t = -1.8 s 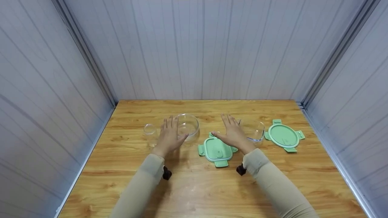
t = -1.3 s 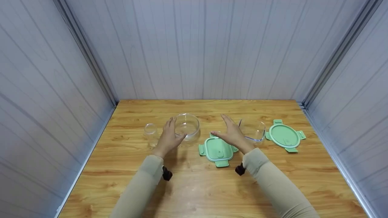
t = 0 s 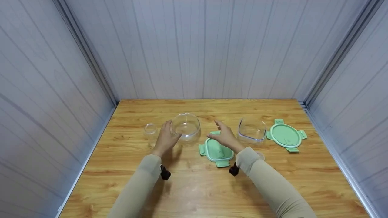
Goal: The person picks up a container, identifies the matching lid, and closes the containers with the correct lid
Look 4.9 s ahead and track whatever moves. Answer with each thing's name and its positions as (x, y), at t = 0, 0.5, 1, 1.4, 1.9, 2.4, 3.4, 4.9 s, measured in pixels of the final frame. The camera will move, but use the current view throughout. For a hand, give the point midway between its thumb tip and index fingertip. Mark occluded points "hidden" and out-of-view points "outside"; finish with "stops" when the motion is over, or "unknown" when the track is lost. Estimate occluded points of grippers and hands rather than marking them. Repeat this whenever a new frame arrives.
right hand: (209, 126) (204, 125) (202, 124) (201, 123) (200, 123) (197, 125) (194, 127) (200, 126)

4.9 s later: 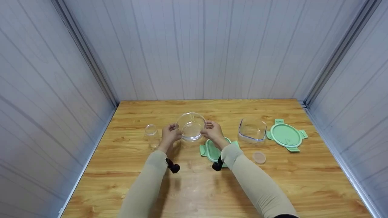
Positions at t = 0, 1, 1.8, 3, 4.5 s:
round clear glass container: (192, 127) (198, 132) (202, 136) (209, 149) (204, 169)
left hand: (178, 128) (184, 133) (187, 136) (195, 147) (189, 164)
right hand: (201, 126) (209, 129) (214, 132) (223, 145) (220, 168)

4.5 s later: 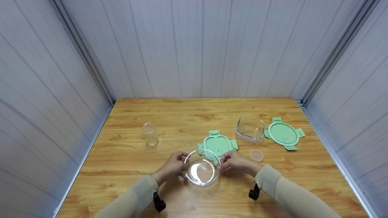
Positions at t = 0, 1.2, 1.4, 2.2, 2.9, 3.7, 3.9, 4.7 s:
right hand: (218, 166) (217, 155) (217, 152) (222, 138) (229, 129) (239, 123) (242, 123) (252, 122)

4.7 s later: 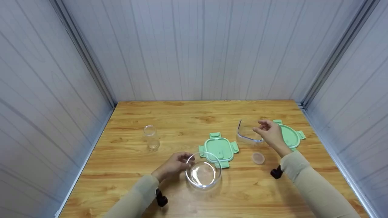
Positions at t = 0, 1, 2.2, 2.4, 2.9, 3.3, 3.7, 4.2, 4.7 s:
right hand: (253, 124) (266, 125) (275, 132) (276, 133) (276, 139) (276, 141) (275, 143) (273, 147) (273, 147)

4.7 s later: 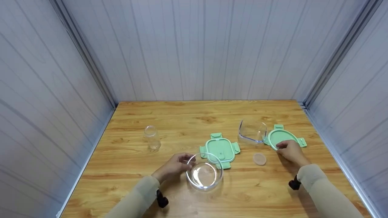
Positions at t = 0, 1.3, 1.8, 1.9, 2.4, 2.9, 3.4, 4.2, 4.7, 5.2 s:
round green lid with four tabs: (284, 141) (284, 142) (284, 142) (284, 142) (284, 142) (284, 143) (285, 144) (285, 144) (287, 142) (291, 137)
right hand: (275, 147) (298, 137) (300, 138) (300, 138) (299, 140) (300, 142) (301, 143) (300, 141) (301, 140) (306, 136)

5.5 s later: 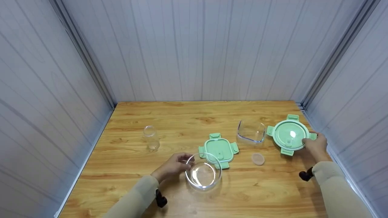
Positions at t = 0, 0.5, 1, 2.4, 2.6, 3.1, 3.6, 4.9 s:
round green lid with four tabs: (290, 134) (289, 129) (285, 127) (272, 123) (269, 122) (264, 122) (258, 122) (238, 132)
right hand: (306, 134) (304, 130) (299, 127) (286, 122) (283, 121) (278, 120) (272, 119) (251, 127)

